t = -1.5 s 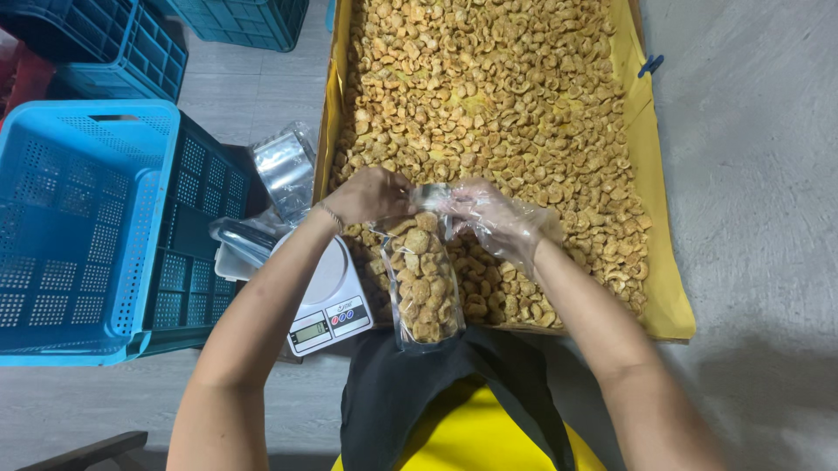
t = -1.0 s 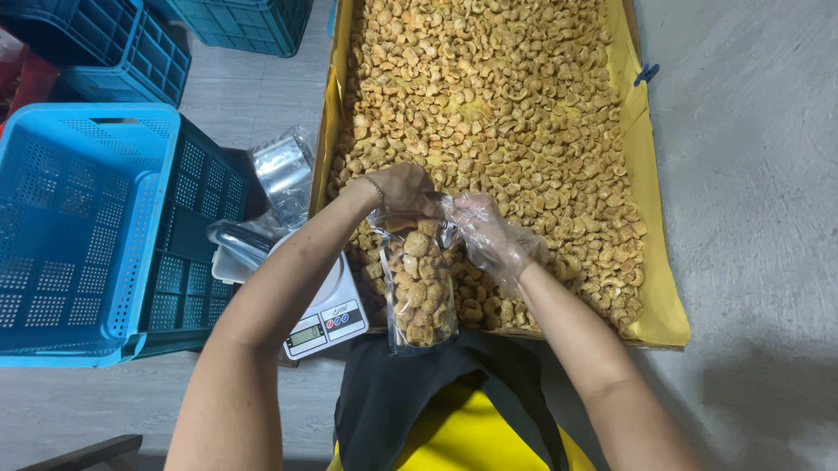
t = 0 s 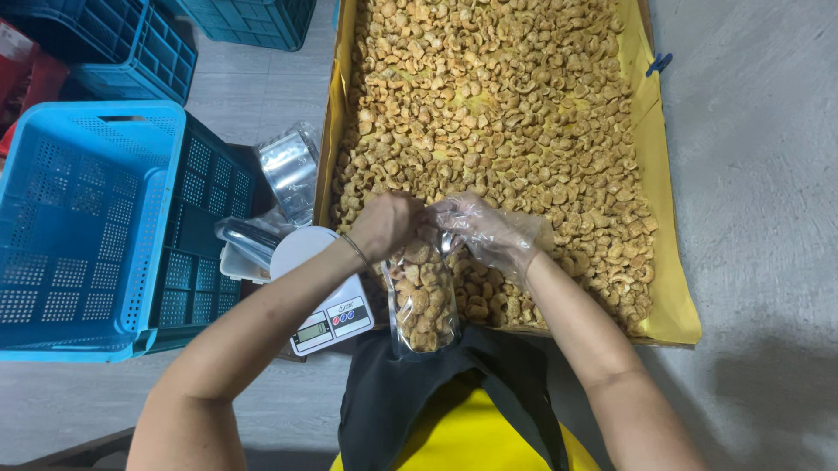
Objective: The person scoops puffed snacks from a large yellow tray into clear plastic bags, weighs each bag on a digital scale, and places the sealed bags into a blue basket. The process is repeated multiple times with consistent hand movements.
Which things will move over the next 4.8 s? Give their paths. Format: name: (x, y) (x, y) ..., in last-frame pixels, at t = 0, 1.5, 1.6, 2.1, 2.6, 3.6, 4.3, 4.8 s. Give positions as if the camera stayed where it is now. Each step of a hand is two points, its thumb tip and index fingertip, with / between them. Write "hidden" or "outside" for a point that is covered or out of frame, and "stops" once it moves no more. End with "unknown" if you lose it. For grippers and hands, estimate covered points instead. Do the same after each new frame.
clear pouch of puffed snacks: (422, 288) (414, 291) (412, 287) (407, 285) (385, 258) outside (142, 346) (136, 347)
left hand: (426, 221)/(412, 229) (384, 243)/(379, 240) (385, 239)/(377, 234) (368, 224)/(343, 228) (372, 180)/(377, 197) (30, 284)/(34, 254) (210, 337)/(190, 324) (192, 356)/(190, 323)
right hand: (440, 218)/(432, 216) (425, 223)/(420, 218) (424, 223)/(418, 216) (434, 217)/(422, 209) (405, 174)/(402, 171) (78, 242)/(45, 243) (185, 322)/(183, 322) (176, 302)/(164, 314)

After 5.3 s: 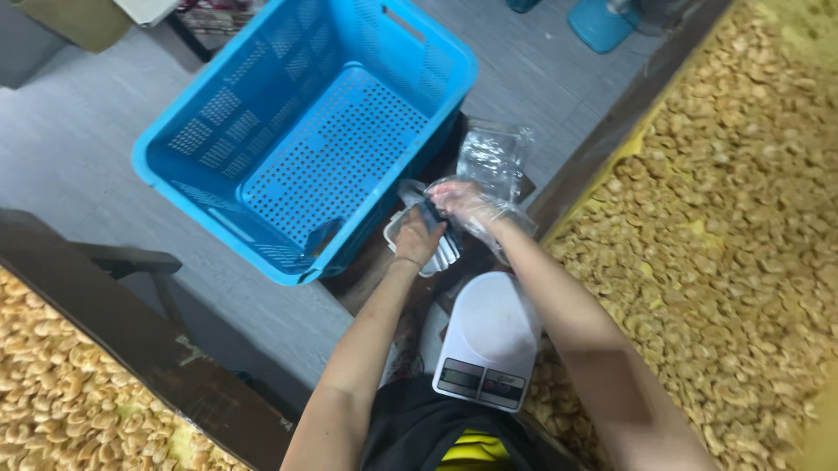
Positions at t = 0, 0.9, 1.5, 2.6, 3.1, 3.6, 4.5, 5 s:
clear plastic stand-up pouch: (424, 209) (451, 191) (655, 278) (697, 286) (650, 299) (660, 297) (727, 320) (728, 313)
left hand: (444, 225)/(416, 203) (451, 204)/(454, 201) (639, 288)/(629, 284) (650, 295)/(689, 255) (616, 248)/(615, 225) (613, 244)/(597, 240) (650, 247)/(637, 231) (690, 293)/(727, 301)
right hand: (435, 198)/(429, 189) (503, 197)/(495, 188) (668, 294)/(654, 289) (717, 291)/(703, 290) (726, 347)/(714, 326) (754, 359)/(733, 337) (772, 348)/(771, 330) (767, 318)/(756, 298)

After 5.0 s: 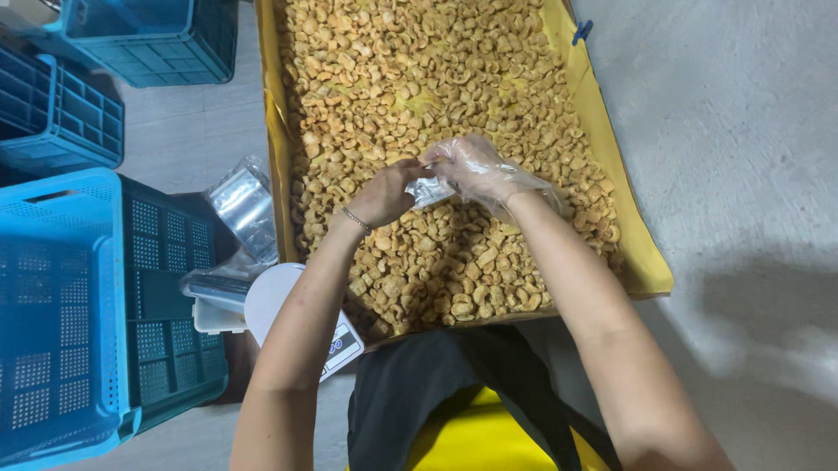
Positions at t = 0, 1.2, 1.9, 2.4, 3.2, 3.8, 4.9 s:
clear plastic stand-up pouch: (429, 187) (433, 204) (436, 195) (439, 193) (398, 203) (411, 189) (434, 181)
left hand: (405, 199)/(431, 177) (424, 219)/(431, 174) (435, 202)/(430, 167) (433, 206)/(435, 168) (380, 212)/(384, 173) (398, 202)/(401, 162) (433, 187)/(427, 143)
right hand: (433, 172)/(423, 165) (499, 183)/(496, 180) (459, 128)/(458, 105) (447, 139)/(443, 111) (453, 246)/(464, 229) (460, 232)/(461, 213) (465, 92)/(479, 85)

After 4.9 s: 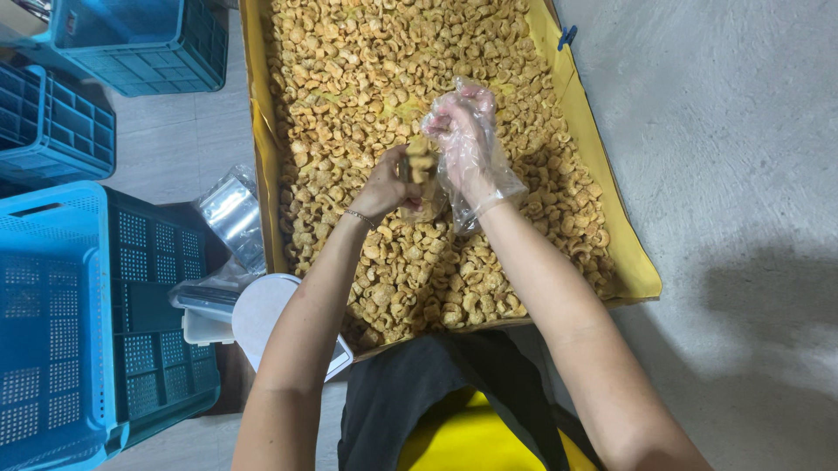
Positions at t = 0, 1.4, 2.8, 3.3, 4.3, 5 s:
clear plastic stand-up pouch: (420, 187) (392, 196) (407, 206) (407, 205) (431, 194) (404, 224)
left hand: (419, 194)/(412, 148) (377, 200)/(381, 159) (395, 203)/(417, 173) (389, 206)/(404, 167) (411, 189)/(425, 161) (402, 207)/(414, 182)
right hand: (448, 98)/(462, 90) (441, 263)/(434, 247) (461, 260)/(454, 228) (470, 278)/(462, 253) (448, 173)/(419, 156) (442, 214)/(409, 204)

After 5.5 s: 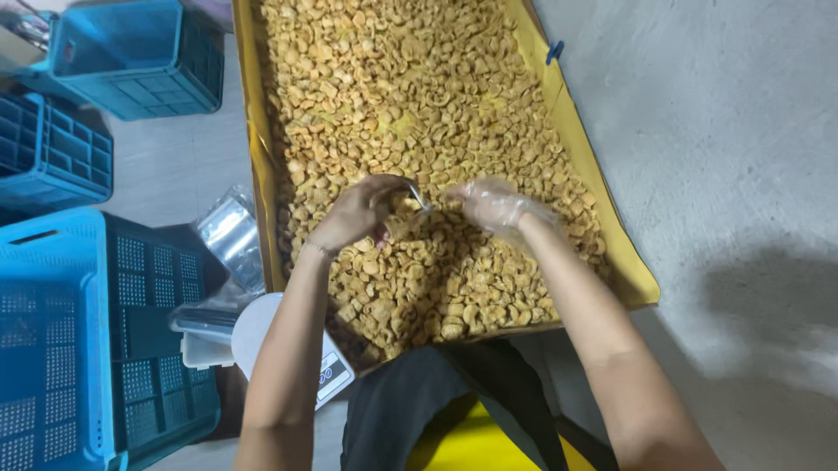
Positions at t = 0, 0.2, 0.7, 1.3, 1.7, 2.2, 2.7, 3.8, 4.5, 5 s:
clear plastic stand-up pouch: (405, 213) (398, 193) (417, 201) (406, 202) (411, 200) (411, 206) (409, 208) (398, 199) (406, 208) (404, 202)
right hand: (475, 216)/(447, 201) (458, 231)/(443, 220) (433, 261)/(429, 259) (442, 241)/(439, 231) (411, 196)/(391, 157) (416, 189)/(423, 153) (436, 178)/(403, 162) (460, 277)/(460, 276) (445, 191)/(447, 177) (454, 166)/(439, 155)

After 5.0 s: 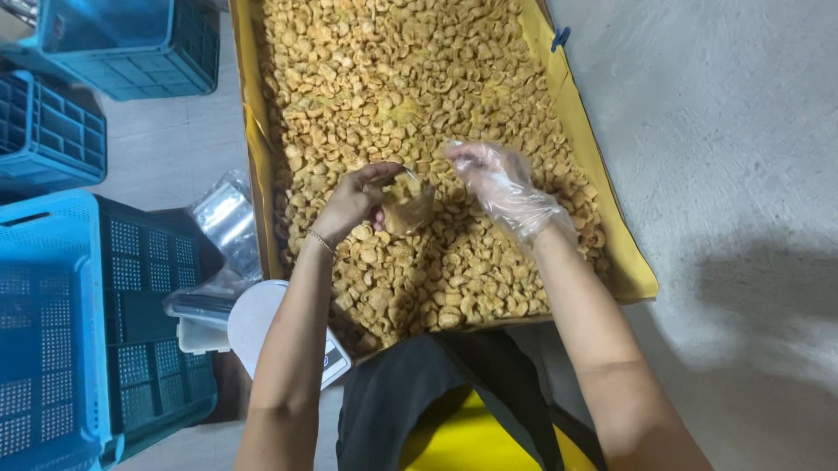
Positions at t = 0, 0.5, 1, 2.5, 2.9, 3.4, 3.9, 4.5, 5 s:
clear plastic stand-up pouch: (406, 203) (387, 153) (371, 136) (357, 109) (369, 120) (357, 145) (350, 151) (342, 149) (345, 126)
left hand: (387, 202)/(399, 172) (347, 121)/(361, 93) (339, 107)/(331, 110) (321, 67)/(306, 82) (341, 83)/(330, 83) (338, 120)/(340, 108) (319, 140)/(328, 125) (311, 107)/(314, 114) (310, 105)/(297, 104)
right hand: (456, 168)/(441, 156) (429, 188)/(416, 192) (418, 175)/(405, 168) (405, 163)/(395, 155) (432, 163)/(412, 150) (421, 173)/(403, 167) (416, 181)/(397, 174) (457, 162)/(394, 172) (442, 174)/(406, 192)

